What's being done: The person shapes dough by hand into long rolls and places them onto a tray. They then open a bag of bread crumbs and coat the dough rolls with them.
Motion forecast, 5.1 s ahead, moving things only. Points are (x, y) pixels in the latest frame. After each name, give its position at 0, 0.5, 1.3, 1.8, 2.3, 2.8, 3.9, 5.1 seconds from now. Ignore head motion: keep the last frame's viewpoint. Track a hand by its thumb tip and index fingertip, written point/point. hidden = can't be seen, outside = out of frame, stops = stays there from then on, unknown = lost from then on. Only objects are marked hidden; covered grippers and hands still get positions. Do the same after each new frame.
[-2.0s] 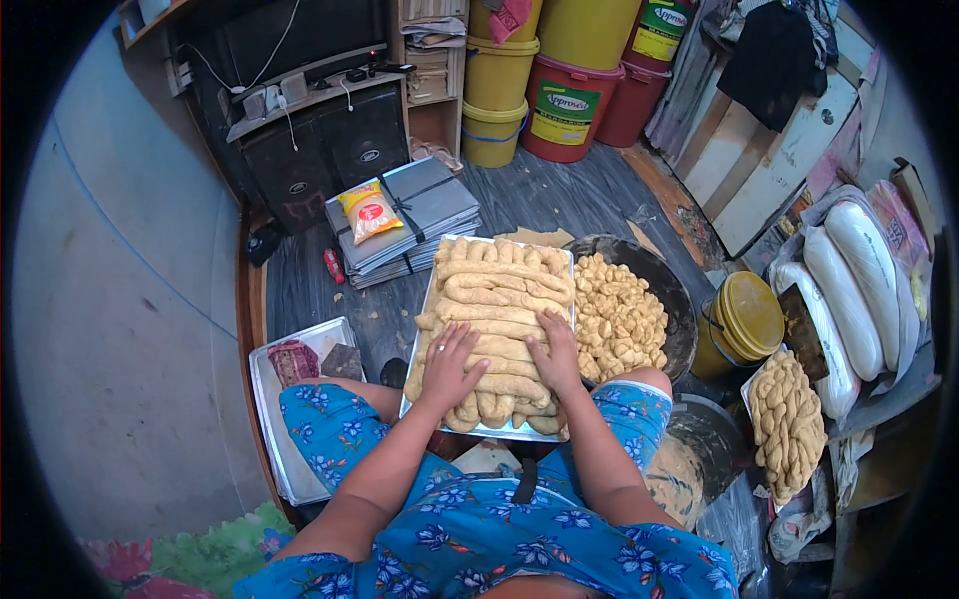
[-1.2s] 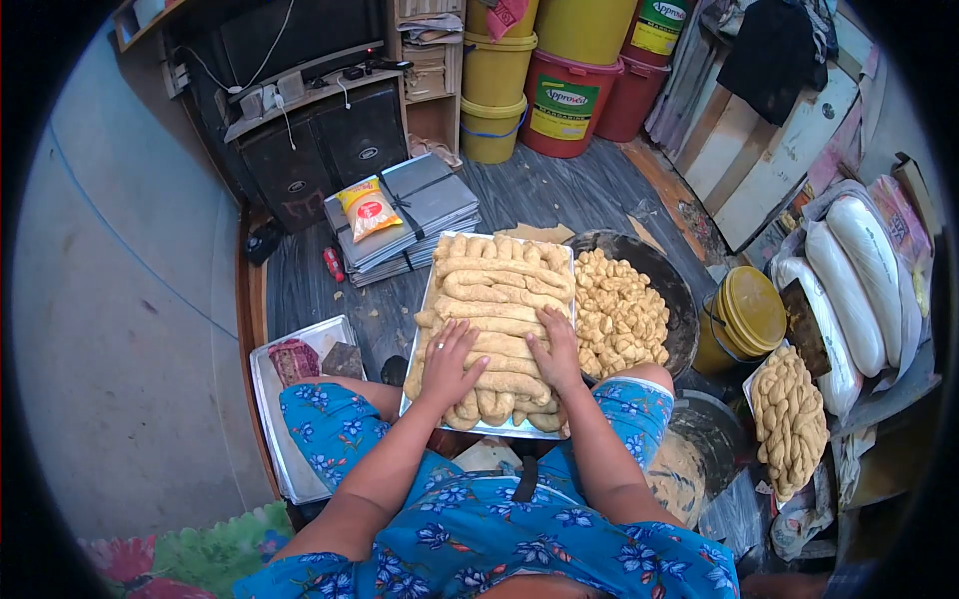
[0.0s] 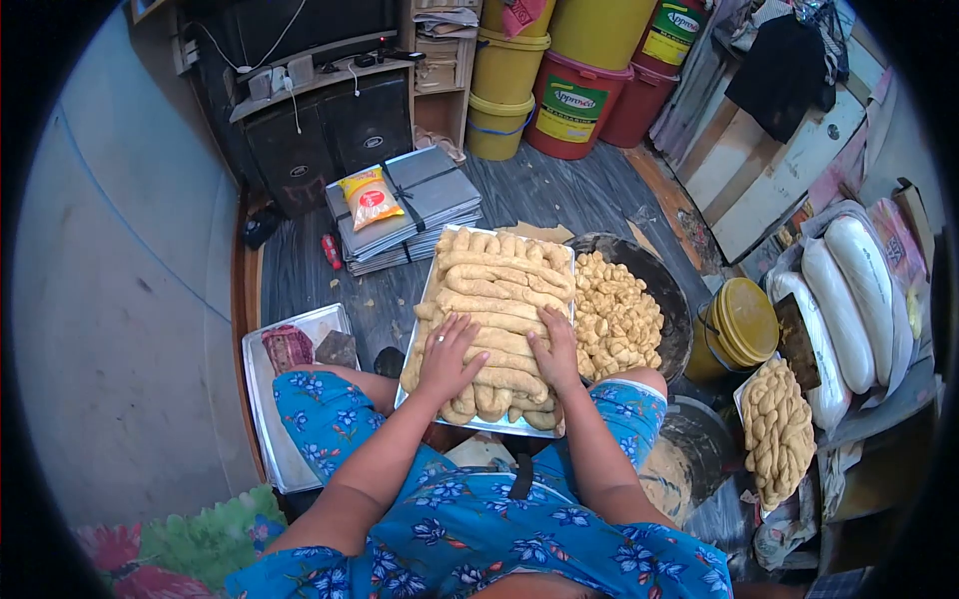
yellow and orange bag of bread crumbs: (370, 198) (370, 198) (370, 198) (370, 198) (370, 198) (370, 198) (370, 199) (341, 255)
left hand: (486, 356)/(475, 325) (486, 356)/(474, 327) (485, 357)/(475, 322) (490, 360)/(478, 323) (492, 366)/(487, 332) (435, 330)/(423, 305) (353, 223)/(356, 228) (291, 210)/(320, 211)
right hand: (532, 335)/(543, 312) (532, 335)/(543, 312) (525, 335)/(539, 311) (515, 349)/(528, 318) (506, 369)/(515, 337) (545, 357)/(561, 326) (478, 310)/(488, 277) (461, 332)/(472, 267)

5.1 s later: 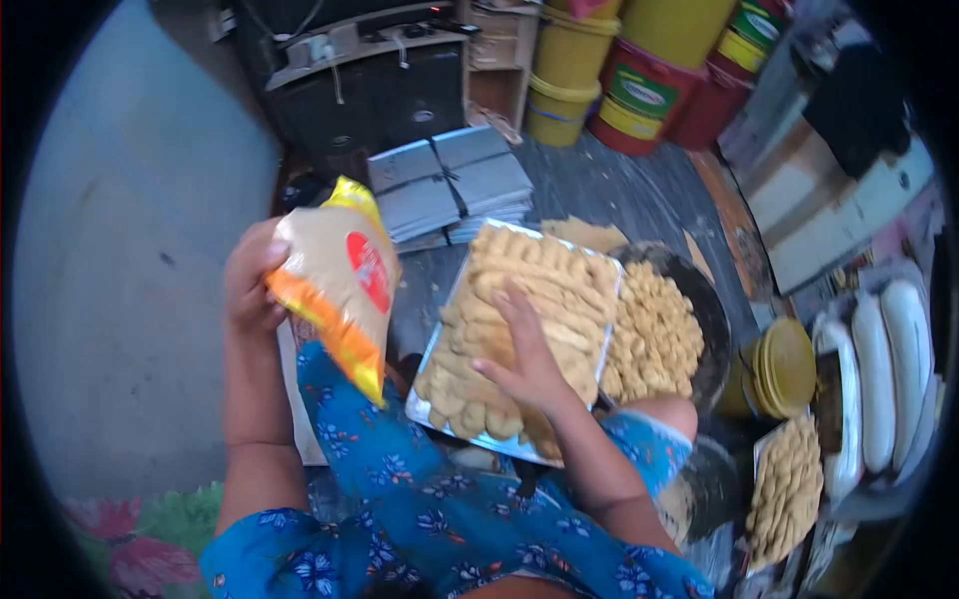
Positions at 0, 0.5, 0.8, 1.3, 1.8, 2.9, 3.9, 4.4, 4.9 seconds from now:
yellow and orange bag of bread crumbs: (339, 280) (493, 448) (514, 395) (529, 379) (554, 393) (421, 392) (390, 436) (402, 434) (323, 433)
left hand: (277, 235)/(315, 230) (453, 363)/(481, 376) (392, 442)/(452, 348) (439, 391)/(472, 337) (469, 386)/(505, 338) (283, 333)/(336, 322) (230, 433)/(315, 426) (303, 432)/(328, 408) (226, 389)/(241, 378)
right hand: (473, 366)/(496, 294) (538, 441)/(505, 381) (566, 412)/(569, 369) (584, 416)/(588, 367) unknown

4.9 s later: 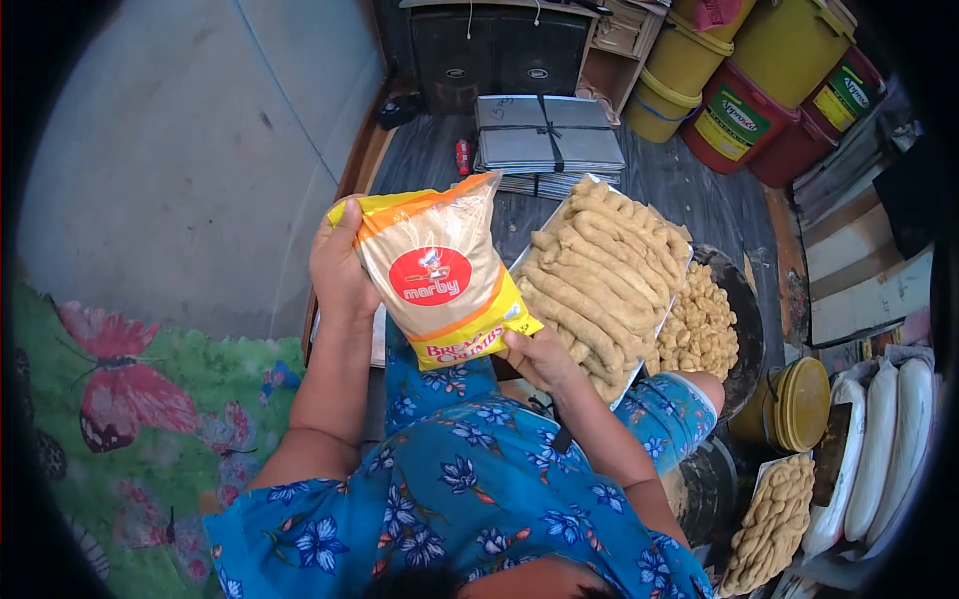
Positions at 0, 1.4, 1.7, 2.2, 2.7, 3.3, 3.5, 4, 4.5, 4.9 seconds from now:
yellow and orange bag of bread crumbs: (435, 274) (419, 260) (408, 249) (382, 246) (387, 212) (395, 185) (402, 190) (418, 207) (394, 179) (414, 207)
left hand: (347, 201)/(367, 198) (381, 226)/(396, 222) (373, 214)/(386, 217) (376, 281)/(371, 274) (337, 289)/(330, 326) (329, 221)/(334, 258) (342, 216)/(340, 251) (378, 264)/(373, 265) (378, 159)/(387, 147) (402, 167)/(401, 163)
right hand: (506, 334)/(493, 297) (450, 249)/(455, 242) (426, 238)/(430, 218) (395, 288)/(391, 259) (344, 280)/(367, 278) (388, 227)/(399, 228) (399, 225)/(417, 221) (394, 221)/(407, 218) (406, 175)/(406, 158) (417, 172)/(425, 173)

